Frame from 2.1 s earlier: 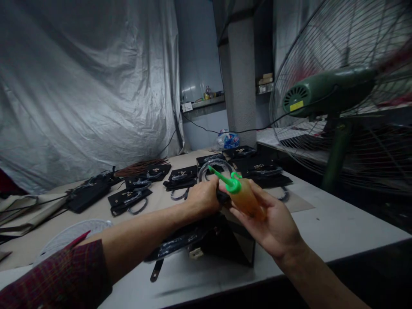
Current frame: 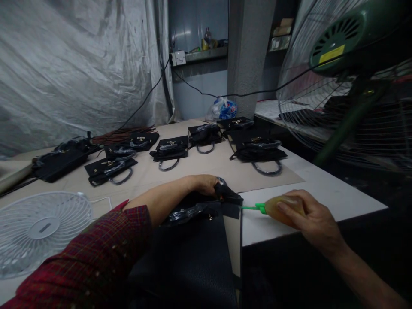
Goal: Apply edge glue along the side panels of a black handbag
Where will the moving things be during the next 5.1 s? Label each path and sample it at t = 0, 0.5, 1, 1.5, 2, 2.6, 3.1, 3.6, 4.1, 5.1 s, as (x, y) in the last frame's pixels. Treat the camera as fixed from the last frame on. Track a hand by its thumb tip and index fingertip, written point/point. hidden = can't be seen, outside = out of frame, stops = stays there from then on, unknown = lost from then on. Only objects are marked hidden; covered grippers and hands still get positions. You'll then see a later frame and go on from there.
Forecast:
glue squeeze bottle with green nozzle: (283, 209) (279, 207) (282, 205) (282, 207) (280, 210) (281, 217) (279, 212) (280, 221) (284, 230) (298, 270)
left hand: (219, 202)/(219, 199) (219, 202)/(220, 201) (219, 202)/(220, 201) (220, 202)/(222, 199) (221, 202)/(223, 200) (220, 202)/(223, 200) (221, 202)/(224, 200) (221, 202)/(229, 201) (221, 202)/(226, 199) (220, 202)/(221, 199)
right hand: (276, 202)/(282, 201) (272, 202)/(277, 202) (273, 200)/(278, 199) (274, 205)/(278, 200) (273, 207)/(276, 203) (271, 211)/(276, 210) (272, 209)/(276, 208) (275, 218)/(277, 217) (280, 228)/(281, 225) (288, 263)/(285, 254)

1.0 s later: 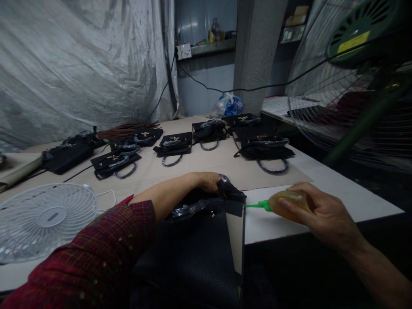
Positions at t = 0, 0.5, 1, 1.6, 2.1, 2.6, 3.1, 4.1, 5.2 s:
glue squeeze bottle with green nozzle: (288, 204) (288, 206) (286, 210) (286, 216) (284, 212) (285, 220) (289, 230) (302, 271) (301, 267)
left hand: (222, 200)/(222, 198) (222, 199)/(225, 196) (223, 199)/(225, 197) (223, 199)/(225, 197) (223, 199)/(227, 197) (223, 199)/(231, 198) (223, 199)/(228, 197) (223, 199)/(223, 196) (222, 198)/(223, 196)
right hand: (279, 199)/(283, 198) (280, 204)/(284, 199) (278, 206)/(281, 202) (276, 210)/(281, 210) (277, 208)/(281, 207) (280, 218)/(282, 216) (285, 228)/(286, 225) (292, 263)/(289, 254) (295, 261)/(296, 260)

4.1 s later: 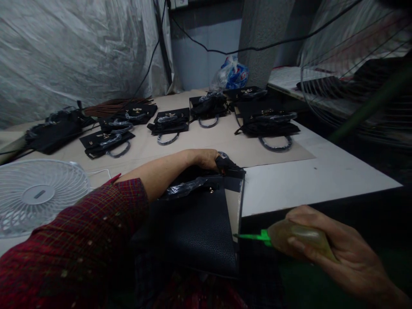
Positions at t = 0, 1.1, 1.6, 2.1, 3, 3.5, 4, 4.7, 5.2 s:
black handbag with tan side panels: (193, 220) (193, 220) (188, 209) (199, 194) (194, 194) (195, 195) (195, 198) (195, 201) (193, 204)
glue squeeze bottle with green nozzle: (297, 239) (297, 236) (324, 234) (353, 231) (291, 216) (288, 219) (286, 217) (289, 225) (286, 228)
left hand: (221, 176)/(221, 174) (220, 175)/(221, 173) (217, 164)/(216, 162) (214, 145)/(219, 142) (212, 144)/(217, 139) (210, 145)/(217, 139) (210, 146)/(216, 140) (207, 148)/(216, 141) (208, 150)/(215, 143)
right hand: (288, 233)/(286, 225) (292, 231)/(293, 230) unknown

